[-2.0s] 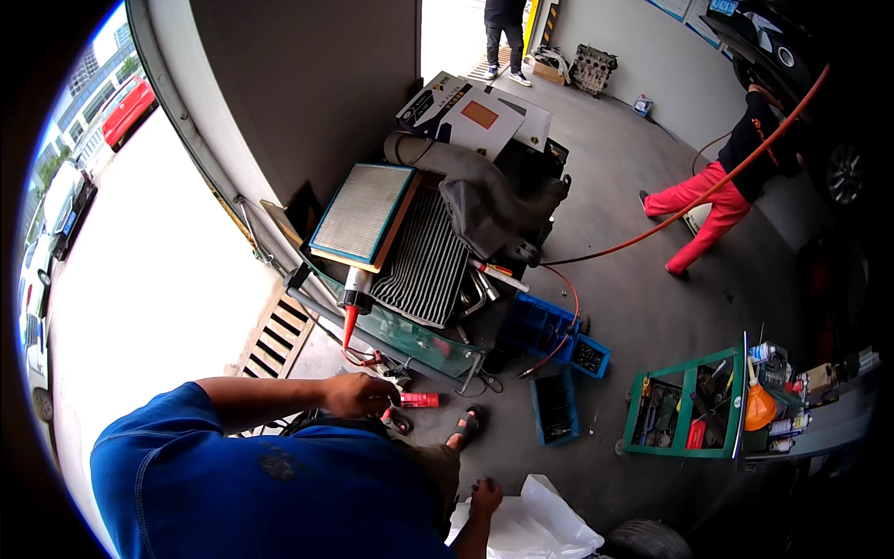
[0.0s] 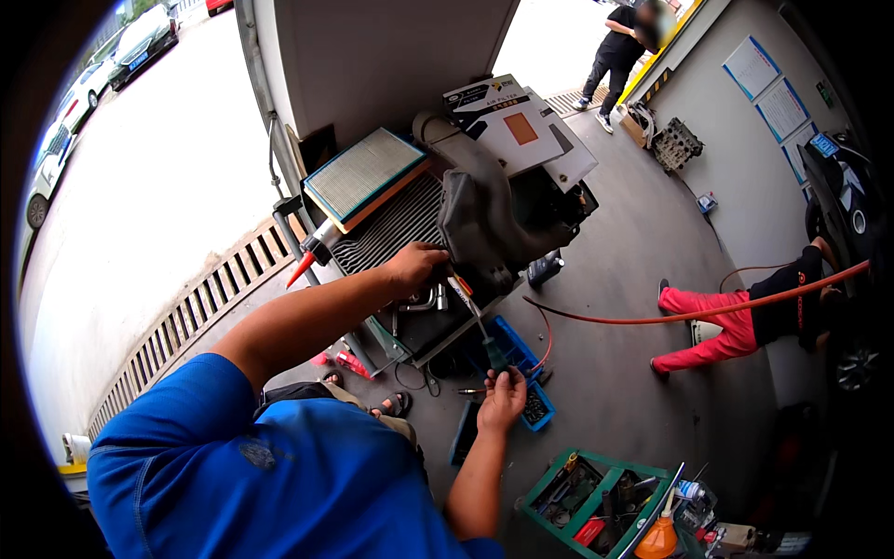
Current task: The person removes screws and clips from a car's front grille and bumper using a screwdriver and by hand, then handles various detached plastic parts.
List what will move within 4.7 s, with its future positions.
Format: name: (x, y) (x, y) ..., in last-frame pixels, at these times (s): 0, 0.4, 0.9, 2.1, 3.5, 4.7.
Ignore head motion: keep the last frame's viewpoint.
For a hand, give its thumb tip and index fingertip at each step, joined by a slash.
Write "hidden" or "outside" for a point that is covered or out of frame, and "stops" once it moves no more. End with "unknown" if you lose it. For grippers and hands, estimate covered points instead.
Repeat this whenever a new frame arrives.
green-handled screwdriver: (492, 349) (482, 403) (321, 446) (104, 478) hidden hidden
left hand: (448, 256)/(455, 260) (408, 275)/(419, 278) (333, 387)/(343, 399) (109, 505)/(113, 506) unknown
right hand: (505, 373)/(508, 366) (491, 430)/(493, 415) (311, 468)/(321, 450) (105, 471)/(117, 478) unknown

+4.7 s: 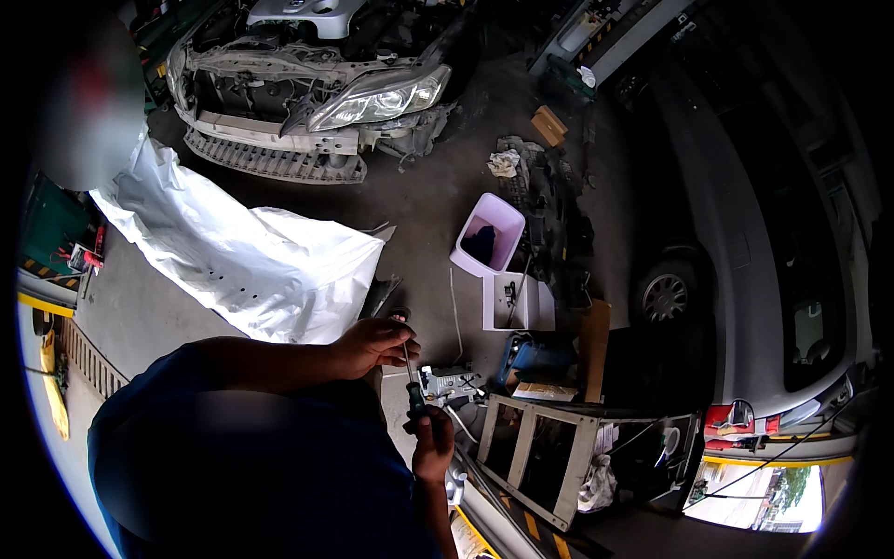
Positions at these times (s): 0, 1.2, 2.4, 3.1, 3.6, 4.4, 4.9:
green-handled screwdriver: (415, 394) (505, 84) (568, 36) hidden hidden hidden outside
left hand: (405, 330)/(414, 335) (487, 49)/(492, 57) (573, 17)/(577, 22) outside (554, 7)/(552, 9) outside outside
right hand: (424, 418)/(425, 408) (507, 93)/(502, 100) (574, 42)/(567, 46) (570, 38)/(568, 41) (564, 34)/(564, 35) (542, 5)/(542, 7) (551, 2)/(551, 3)

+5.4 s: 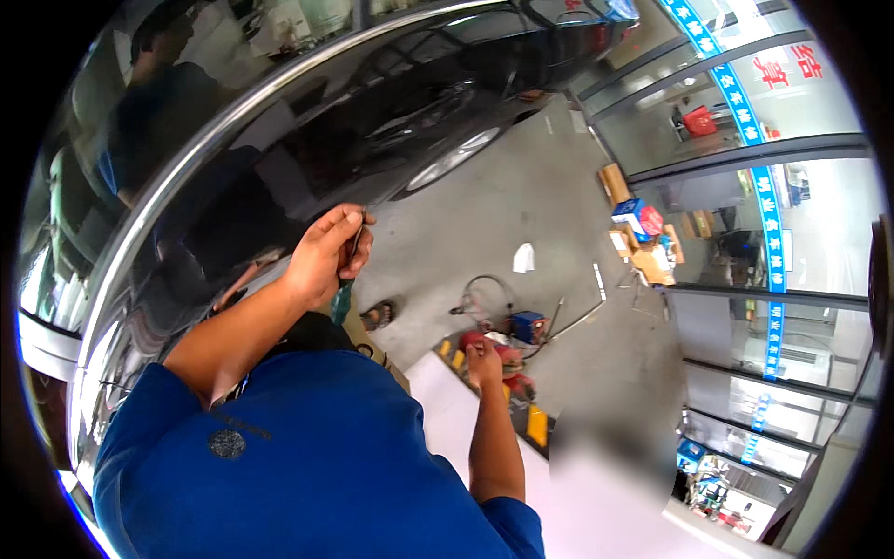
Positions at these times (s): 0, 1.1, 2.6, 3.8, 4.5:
green-handled screwdriver: (345, 291) (734, 228) (750, 414) (722, 466) (713, 477)
left hand: (357, 216)/(369, 226) (743, 220)/(740, 225) (758, 417)/(756, 418) (723, 472)/(719, 477) (712, 481)/(708, 487)
right hand: (468, 348)/(473, 348) (630, 312)/(626, 309) (745, 413)/(743, 414) (724, 461)/(720, 465) (714, 473)/(711, 476)

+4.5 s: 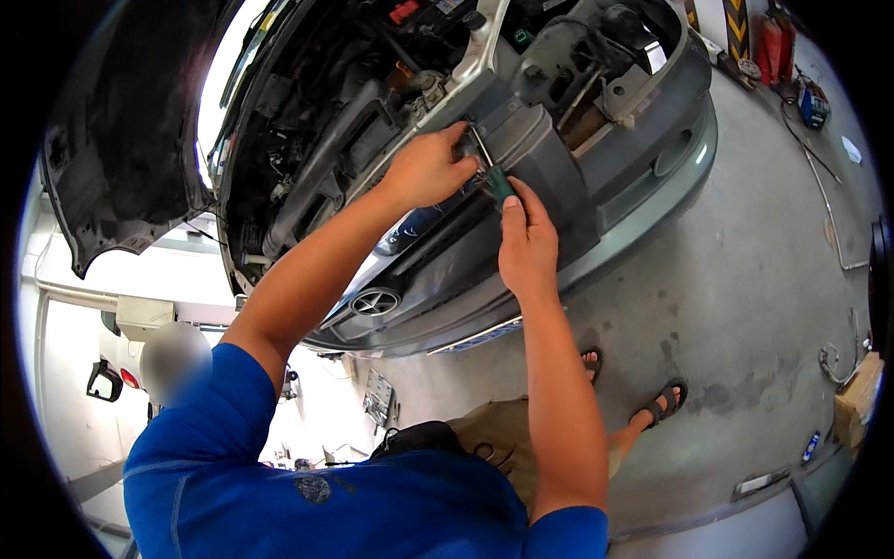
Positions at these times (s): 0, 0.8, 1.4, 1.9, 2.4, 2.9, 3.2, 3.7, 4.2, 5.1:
green-handled screwdriver: (496, 176) (485, 163) (478, 184) (480, 202) (481, 192) (476, 186) (471, 173) (460, 179) (468, 177) (475, 179)
left hand: (473, 163)/(462, 129) (471, 171)/(466, 155) (476, 171)/(492, 188) (476, 182)/(498, 200) (476, 168)/(499, 184) (472, 168)/(501, 184) (469, 158)/(494, 177) (462, 158)/(483, 181) (469, 164)/(488, 182) (461, 163)/(484, 180)
right hand: (512, 199)/(507, 184) (494, 193)/(503, 170) (463, 209)/(494, 190) (472, 225)/(495, 215) (473, 214)/(498, 205) (464, 206)/(492, 210) (455, 196)/(483, 190) (441, 191)/(478, 201) (465, 188)/(482, 209) (498, 189)/(491, 214)

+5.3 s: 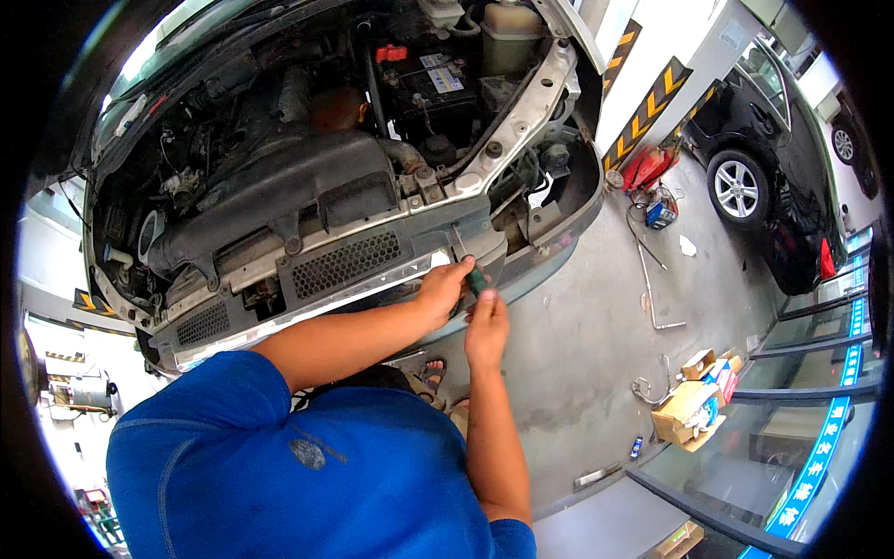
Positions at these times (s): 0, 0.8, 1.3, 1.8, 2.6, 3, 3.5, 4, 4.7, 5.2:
green-handled screwdriver: (472, 274) (476, 264) (480, 265) (483, 264) (485, 254) (482, 255) (475, 255) (479, 250) (476, 251) (481, 243)
left hand: (469, 263)/(479, 279) (471, 255)/(480, 267) (475, 246)/(484, 262) (476, 249)/(484, 264) (477, 247)/(483, 262) (474, 243)/(483, 258) (472, 243)/(481, 257) (475, 240)/(477, 247) stops
right hand: (487, 295)/(479, 298) (494, 286)/(479, 293) (494, 279)/(483, 287) (497, 279)/(497, 284) (499, 271)/(489, 277) (502, 264)/(481, 279) (483, 268)/(477, 271) (494, 263)/(491, 261) (476, 269)/(491, 251) (487, 258)/(483, 257)

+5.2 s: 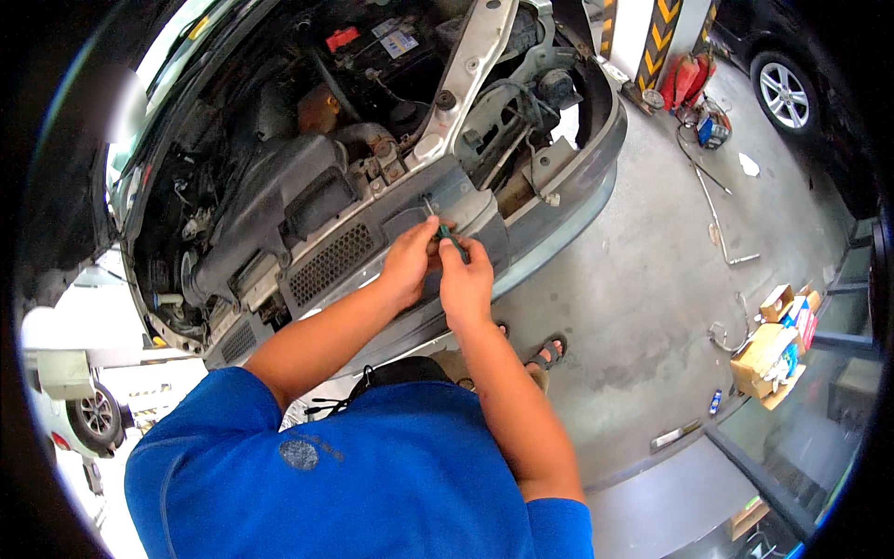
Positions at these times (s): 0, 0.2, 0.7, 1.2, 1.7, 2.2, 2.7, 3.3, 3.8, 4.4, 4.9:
green-handled screwdriver: (443, 231) (430, 281) (298, 351) (246, 326) (239, 325) (233, 318) (240, 311) (242, 311) (241, 308) (244, 299) (242, 301)
left hand: (432, 225)/(452, 233) (408, 257)/(433, 261) (301, 345)/(314, 338) (260, 361)/(270, 358) (245, 357)/(255, 354) (242, 332)/(246, 306) (248, 328)/(258, 302) (251, 324)/(263, 301) (251, 319)/(258, 298) stops
right hand: (446, 249)/(452, 245) (432, 299)/(443, 280) (302, 362)/(309, 341) (238, 327)/(245, 315) (231, 326)/(237, 314) (220, 326)/(222, 306) (232, 326)/(230, 305) (235, 327)/(227, 313) (232, 323)/(227, 308) (238, 318)/(237, 300) (232, 314)/(228, 306)

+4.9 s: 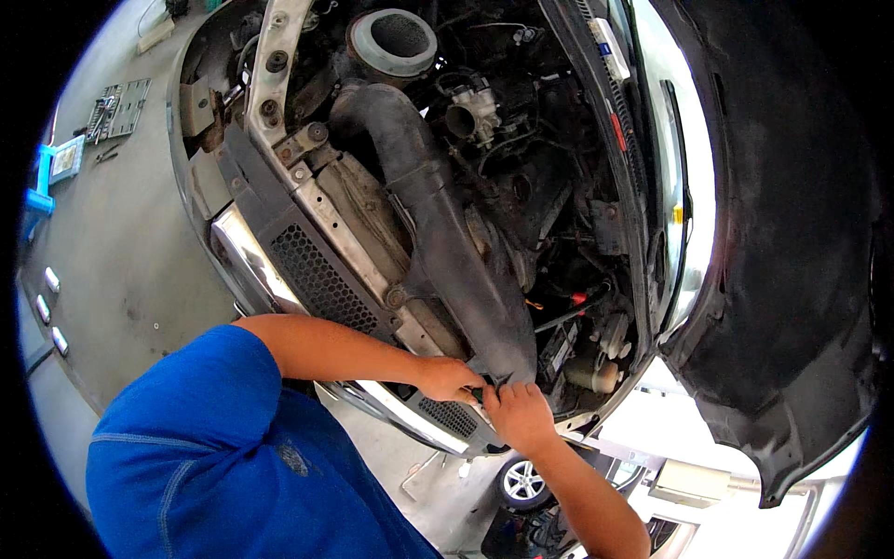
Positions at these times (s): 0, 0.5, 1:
green-handled screwdriver: (485, 387) (476, 406) (477, 413)
left hand: (474, 406)/(480, 394) (465, 419)/(474, 402) (448, 437)/(455, 391)
right hand: (490, 408)/(497, 401) (479, 412)/(485, 410) (474, 414)/(476, 410)

